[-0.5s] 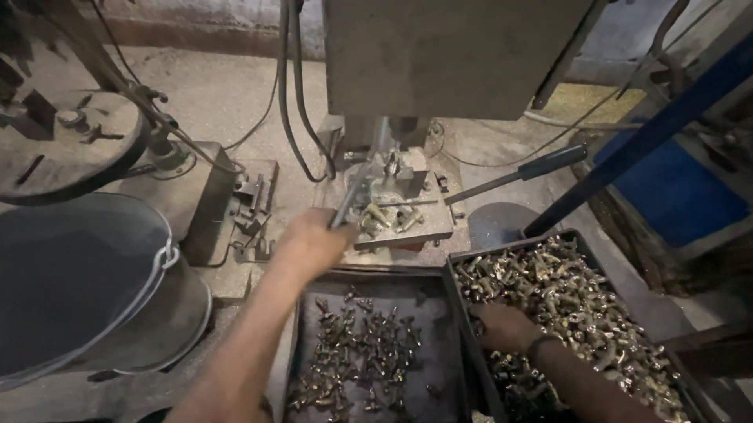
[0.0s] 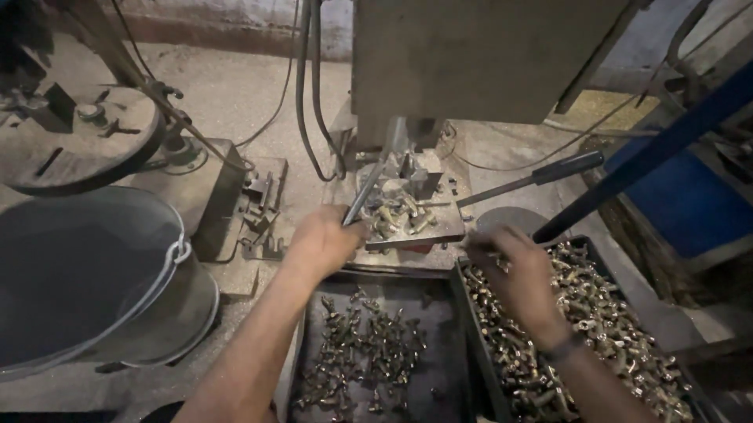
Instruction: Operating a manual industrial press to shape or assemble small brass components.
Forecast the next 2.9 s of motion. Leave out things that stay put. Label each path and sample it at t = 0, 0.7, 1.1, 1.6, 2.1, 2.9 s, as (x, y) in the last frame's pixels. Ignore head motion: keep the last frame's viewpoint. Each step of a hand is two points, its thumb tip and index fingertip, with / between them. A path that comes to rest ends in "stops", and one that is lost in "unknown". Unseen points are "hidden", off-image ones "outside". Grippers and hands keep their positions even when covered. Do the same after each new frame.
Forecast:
steel clamp lever rod: (362, 197) (384, 234) (388, 230) (386, 224) (388, 224) (357, 197)
press lever with dark grip: (532, 179) (532, 179) (532, 175) (521, 211) (530, 186) (530, 186)
small brass fitting: (468, 243) (422, 194) hidden hidden hidden hidden
left hand: (366, 226)/(354, 228) (407, 247)/(407, 257) (406, 223)/(412, 238) (401, 217)/(409, 229) (405, 221)/(410, 233) (364, 225)/(346, 218)
right hand: (469, 257)/(468, 244) (432, 203)/(437, 189) (561, 184)/(553, 135) (530, 246)/(538, 196) (504, 315)/(503, 304) (469, 260)/(474, 238)

